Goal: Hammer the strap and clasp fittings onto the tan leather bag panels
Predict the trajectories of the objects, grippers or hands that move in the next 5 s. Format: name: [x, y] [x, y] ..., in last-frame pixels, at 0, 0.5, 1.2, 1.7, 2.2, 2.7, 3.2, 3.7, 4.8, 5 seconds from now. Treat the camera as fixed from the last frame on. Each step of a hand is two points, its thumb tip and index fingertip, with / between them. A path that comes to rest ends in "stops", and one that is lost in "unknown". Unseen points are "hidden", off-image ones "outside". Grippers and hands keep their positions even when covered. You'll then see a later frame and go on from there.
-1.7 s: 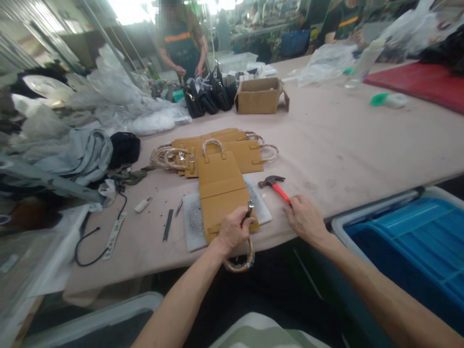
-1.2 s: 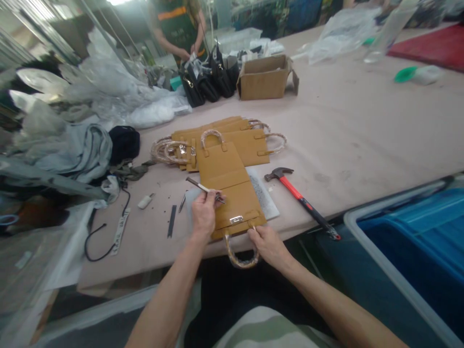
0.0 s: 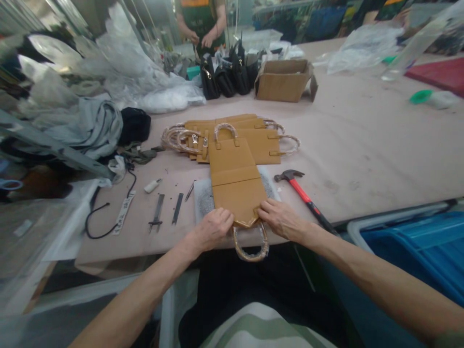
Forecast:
flat dark metal chisel punch: [178, 209] [178, 209] [178, 209] [177, 203] [173, 203] [188, 204] [197, 204] [202, 203] [230, 212] [230, 212]
left hand: [226, 222]/[230, 224] [220, 229]/[232, 224] [205, 211]/[213, 204] [175, 212]/[173, 211] [180, 210]/[177, 207] [193, 207]/[191, 201] [204, 207]/[200, 203] [210, 202]/[201, 199] [237, 213]/[233, 209] [237, 213]/[232, 210]
right hand: [263, 217]/[260, 219] [265, 221]/[265, 223] [266, 215]/[254, 207] [268, 216]/[252, 203] stops

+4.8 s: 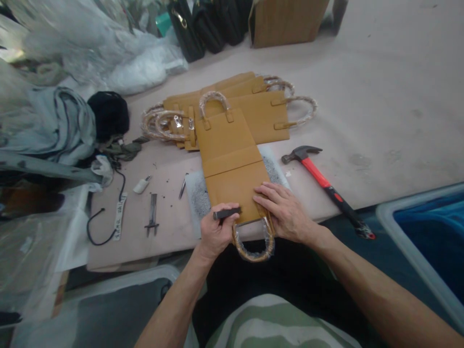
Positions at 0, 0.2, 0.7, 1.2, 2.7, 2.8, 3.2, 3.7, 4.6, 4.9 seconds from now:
red and black claw hammer: [326, 185] [326, 185] [326, 185] [326, 185] [323, 182] [324, 187] [343, 174] [299, 224] [290, 181] [292, 183]
flat dark metal chisel punch: [227, 213] [228, 212] [228, 212] [231, 220] [234, 212] [234, 211] [233, 208] [235, 210] [236, 213] [233, 210]
left hand: [236, 212]/[230, 209] [237, 212]/[230, 210] [239, 214]/[232, 210] [239, 217]/[236, 213] [240, 212]/[241, 208] [239, 211]/[242, 208] [241, 210]/[243, 210] [241, 210]/[244, 211] [243, 213]/[245, 210] [240, 211]/[241, 208]
right hand: [264, 213]/[251, 200] [265, 213]/[252, 200] [265, 213]/[252, 199] [267, 213]/[253, 200] [316, 183]/[315, 176] [312, 185]/[314, 181] [316, 195]/[321, 206] [307, 233]/[314, 242] [274, 194]/[288, 187] [274, 195]/[288, 188]

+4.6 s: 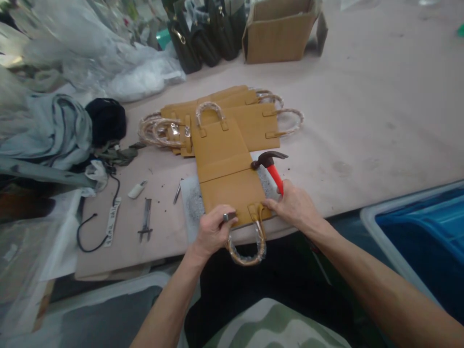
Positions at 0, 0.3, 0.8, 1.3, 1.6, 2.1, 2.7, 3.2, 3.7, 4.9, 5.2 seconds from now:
red and black claw hammer: [280, 187] [281, 187] [280, 188] [281, 187] [281, 186] [281, 188] [281, 187] [282, 187] [282, 188] [323, 238] [331, 229]
flat dark metal chisel punch: [228, 217] [226, 215] [222, 214] [227, 214] [229, 214] [231, 217] [234, 214] [234, 214] [235, 210] stops
right hand: [265, 199]/[278, 192] [266, 200]/[278, 193] [266, 200]/[279, 194] [266, 200]/[278, 193] [266, 199]/[278, 193] [266, 199]/[278, 191] [266, 199]/[278, 191] [266, 199]/[278, 190] [268, 196]/[277, 192] [314, 228]/[319, 236] [315, 230]/[318, 236]

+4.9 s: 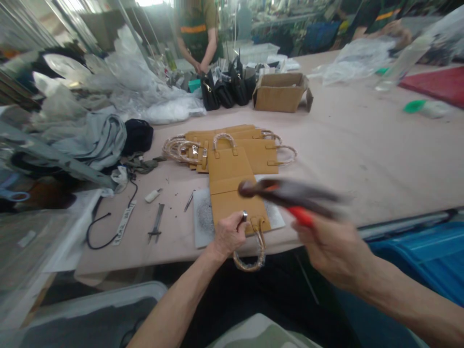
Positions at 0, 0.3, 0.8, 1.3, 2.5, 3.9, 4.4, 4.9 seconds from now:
red and black claw hammer: [304, 217] [310, 214] [260, 209] [262, 210] [264, 211] [278, 220] [309, 199] hidden
flat dark metal chisel punch: [243, 218] [242, 218] [241, 219] [173, 202] [168, 214] stops
thin metal hole punch: [188, 202] [188, 202] [188, 202] [188, 202] [221, 205] [240, 218] stops
left hand: [244, 222]/[246, 224] [244, 222]/[246, 224] [246, 223]/[248, 223] [178, 205]/[178, 209] [226, 205]/[220, 202] [241, 220]/[244, 223] stops
right hand: [301, 218]/[305, 229] [302, 220]/[305, 230] [256, 215]/[259, 211] [255, 216]/[260, 212] [256, 215]/[261, 212] [282, 221]/[290, 230] [290, 216]/[295, 230] unknown

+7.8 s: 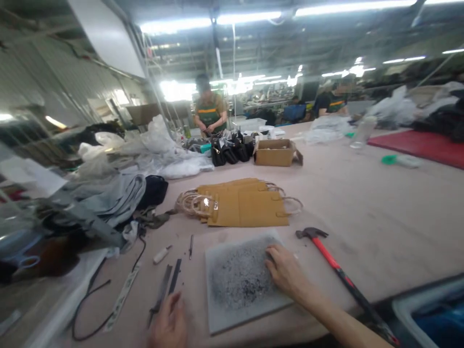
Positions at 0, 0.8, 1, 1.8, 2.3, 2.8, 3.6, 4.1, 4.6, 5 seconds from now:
tan leather bag panel with handles: [245, 208] [239, 207] [217, 212] [250, 239] [246, 240] stops
two-pronged metal punch: [162, 293] [162, 293] [162, 293] [162, 293] [162, 293] [162, 293] [162, 293] [161, 285] [146, 307] [191, 282]
left hand: [179, 296]/[180, 291] [190, 207]/[188, 212] [162, 226]/[157, 233] [287, 321]/[284, 314] [304, 337]/[297, 323] [230, 318]/[221, 282] [243, 320]/[223, 278] [165, 298]/[153, 300] [154, 319]/[139, 321] [205, 283]/[202, 282]
right hand: [270, 260]/[265, 255] [274, 258]/[270, 251] [273, 257]/[270, 251] [266, 267]/[262, 248] [265, 284]/[257, 253] [264, 288]/[260, 252] [262, 284]/[259, 255] [262, 286]/[259, 255] [261, 295]/[259, 256] [261, 295]/[260, 257]

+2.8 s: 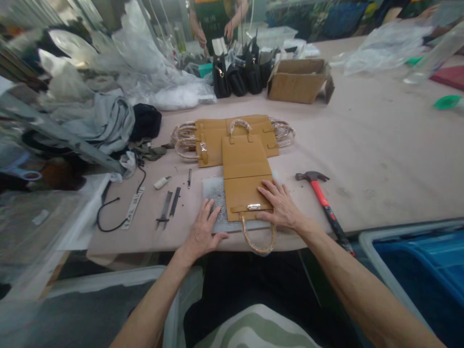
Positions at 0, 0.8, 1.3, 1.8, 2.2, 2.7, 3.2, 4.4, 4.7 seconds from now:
two-pronged metal punch: [165, 209] [165, 209] [168, 205] [156, 218] [191, 205] [212, 218] [214, 215] [220, 208] [220, 209]
left hand: [224, 231]/[219, 207] [235, 233]/[221, 205] [171, 214]/[162, 214] [163, 225]/[152, 225] [203, 206]/[201, 205] [224, 217]/[224, 211] [227, 214]/[228, 210] [231, 209]/[233, 209] [231, 211]/[233, 210]
right hand: [256, 215]/[258, 189] [256, 212]/[257, 190] [255, 213]/[257, 191] [253, 219]/[257, 192] [253, 219]/[257, 192] [253, 218]/[257, 192] [253, 218]/[257, 192] [257, 215]/[257, 193] [272, 215]/[272, 200]

